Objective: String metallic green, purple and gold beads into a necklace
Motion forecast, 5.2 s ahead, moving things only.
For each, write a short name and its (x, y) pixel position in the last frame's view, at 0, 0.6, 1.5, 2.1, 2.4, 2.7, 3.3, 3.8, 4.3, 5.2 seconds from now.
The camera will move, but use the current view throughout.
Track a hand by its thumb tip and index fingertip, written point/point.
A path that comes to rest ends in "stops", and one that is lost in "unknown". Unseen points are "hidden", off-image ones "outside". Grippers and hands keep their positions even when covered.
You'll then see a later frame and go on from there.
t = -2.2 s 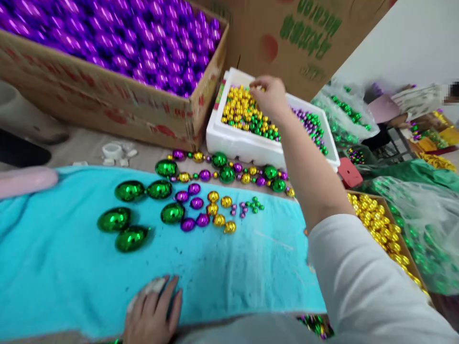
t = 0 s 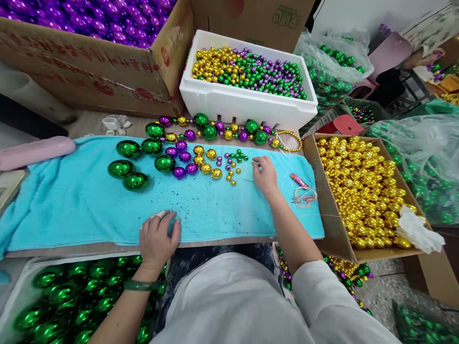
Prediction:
long beading needle with thread: hidden (262, 185) (304, 165) (269, 182) (251, 181) (247, 179) (248, 180) (254, 173) (251, 176) (242, 185)
small green bead: hidden hidden hidden (240, 152) (224, 154) (217, 152) (222, 156) (262, 183) (258, 184) (253, 193)
medium purple bead: (179, 172) (179, 172) (179, 172) (179, 172) (179, 172) (179, 172) (179, 172) (178, 169) (176, 166) (199, 162)
left hand: (178, 220)/(176, 212) (205, 203)/(205, 200) (247, 162)/(247, 164) (239, 148)/(241, 147) (222, 151)/(225, 150) (215, 150)/(218, 148) (223, 157)/(218, 140) (191, 160)/(191, 153) (197, 173)/(196, 163) (198, 160)/(200, 154)
right hand: (253, 164)/(249, 162) (284, 188)/(280, 188) (302, 183)/(301, 186) (276, 190)/(273, 190) (263, 191)/(262, 194) (261, 190)/(259, 192) (262, 191)/(260, 194) (265, 187)/(265, 188) (261, 188)/(260, 190) (259, 195)/(258, 199)

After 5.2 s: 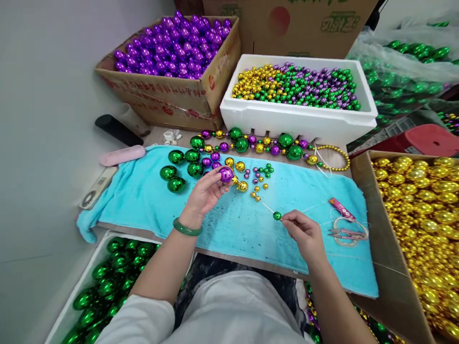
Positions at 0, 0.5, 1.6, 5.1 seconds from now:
long beading needle with thread: (265, 204) (263, 206) (263, 206) (294, 216)
small green bead: (277, 216) (276, 216) (273, 214) (300, 228)
medium purple bead: (226, 175) (236, 186) (242, 185) hidden
left hand: (223, 175)/(227, 168) (236, 190)/(238, 176) (246, 195)/(244, 174) (214, 168)/(215, 164)
right hand: (283, 220)/(282, 224) (283, 219)/(281, 223) (280, 219)/(278, 221) (304, 233)/(302, 234)

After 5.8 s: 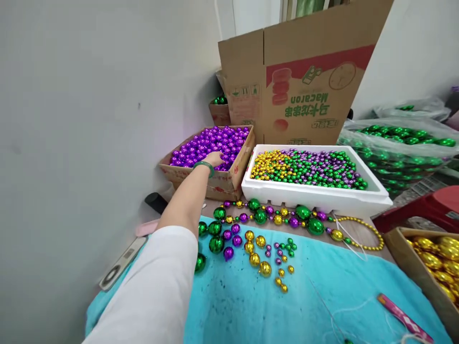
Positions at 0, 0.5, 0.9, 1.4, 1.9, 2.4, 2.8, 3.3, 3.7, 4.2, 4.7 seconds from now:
long beading needle with thread: hidden hidden (293, 297) (291, 297) (296, 299) (299, 301) (303, 299) (304, 297) (314, 285) (314, 288) (302, 298)
small green bead: hidden hidden (311, 324) (310, 322) (312, 319) (317, 323) (320, 322) (320, 318) (333, 314) (336, 321) (326, 327)
medium purple bead: hidden (234, 163) (247, 235) (253, 246) (269, 264) (273, 267) (277, 267) (291, 282) (320, 295) (322, 301) (311, 308)
small gold bead: hidden hidden hidden hidden hidden hidden hidden hidden hidden (288, 282) (272, 258)
left hand: (224, 162)/(225, 157) (236, 163)/(239, 157) (243, 229)/(251, 232) (248, 241)/(257, 242) (268, 266)/(272, 250) (271, 268)/(276, 253) (275, 270)/(278, 252) (293, 295)/(293, 269) (282, 280)/(284, 277) (287, 285)/(293, 281) (270, 258)/(273, 252)

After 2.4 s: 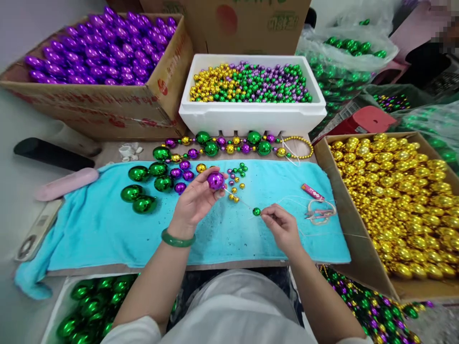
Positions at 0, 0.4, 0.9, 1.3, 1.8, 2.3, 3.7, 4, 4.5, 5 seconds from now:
long beading needle with thread: (244, 203) (247, 200) (249, 200) (258, 189) (258, 191) (248, 201) (238, 199) (234, 203) (236, 209) (236, 210)
small green bead: (257, 211) (259, 210) (260, 208) (270, 203) (271, 206) (264, 212) (256, 213) (253, 216) (256, 220) (259, 222)
medium purple bead: (215, 181) (220, 180) (230, 187) (262, 195) (262, 198) (254, 205) (246, 205) (242, 208) (245, 214) (247, 215)
small gold bead: hidden hidden hidden hidden (239, 195) (220, 178) (238, 199) (232, 202) (235, 208) (236, 210)
large green bead: (144, 204) (144, 204) (144, 204) (144, 204) (144, 204) (144, 204) (141, 207) (163, 201) (190, 195) (188, 198)
left hand: (211, 182)/(218, 169) (216, 183)/(221, 169) (231, 195)/(234, 177) (233, 194)/(235, 192) (238, 197)/(243, 193) (218, 178)/(221, 173) (153, 206)/(140, 198) (174, 204)/(161, 191) (191, 201)/(190, 183) (194, 209)/(187, 183)
right hand: (263, 214)/(261, 218) (265, 212)/(263, 217) (264, 210)/(263, 213) (273, 207)/(273, 209) (276, 210)/(275, 213) (270, 215)/(269, 219) (260, 216)/(262, 218) (257, 217)/(258, 220) (263, 223)/(262, 226) (264, 224)/(264, 227)

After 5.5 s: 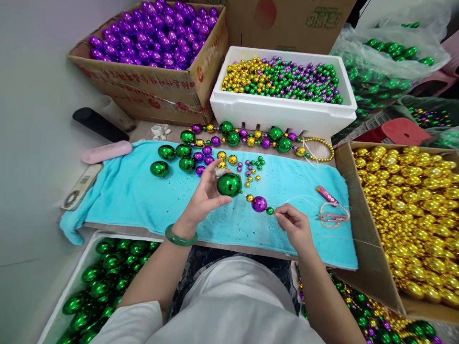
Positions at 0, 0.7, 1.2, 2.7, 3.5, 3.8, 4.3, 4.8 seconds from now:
long beading needle with thread: (252, 200) (248, 195) (237, 193) (249, 189) (246, 184) (245, 186) (250, 185) (241, 189)
small gold bead: (250, 198) (254, 200) (251, 200) hidden hidden hidden hidden (245, 207)
large green bead: (229, 184) (240, 189) (242, 194) (250, 213) stops
small purple bead: hidden hidden hidden hidden (222, 154) (223, 158) (258, 198) (251, 201)
medium gold bead: (233, 179) (233, 179) (233, 179) (233, 179) (233, 179) (233, 179) (232, 191) (211, 164)
left hand: (233, 199)/(223, 161) (244, 205)/(237, 174) (228, 181)/(232, 183) (242, 167)/(246, 168) (221, 152)/(225, 150) (223, 158)/(225, 152) (239, 197)/(242, 189) (208, 161)/(216, 160)
right hand: (275, 213)/(274, 217) (271, 210)/(271, 203) (278, 205)/(276, 203) (259, 202)/(259, 206) (257, 201)/(258, 205) (257, 201)/(258, 203) (260, 200)/(261, 203) (254, 204)/(256, 207)

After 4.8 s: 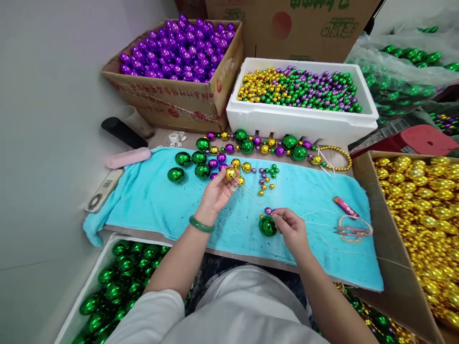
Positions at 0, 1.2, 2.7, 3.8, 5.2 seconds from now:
long beading needle with thread: (257, 199) (258, 200) (262, 203) (263, 200) (286, 189)
small purple bead: (268, 211) (269, 211) (272, 213) (272, 211) (296, 206)
medium gold bead: (232, 174) (238, 181) (241, 193) (240, 189) (293, 194)
left hand: (225, 169)/(233, 168) (241, 185)/(235, 163) (258, 205)/(252, 183) (256, 196)/(251, 178) (273, 150)/(277, 150)
right hand: (272, 215)/(272, 217) (273, 214)/(273, 217) (274, 215)/(274, 217) (275, 213)/(274, 215) (300, 209)/(297, 211)

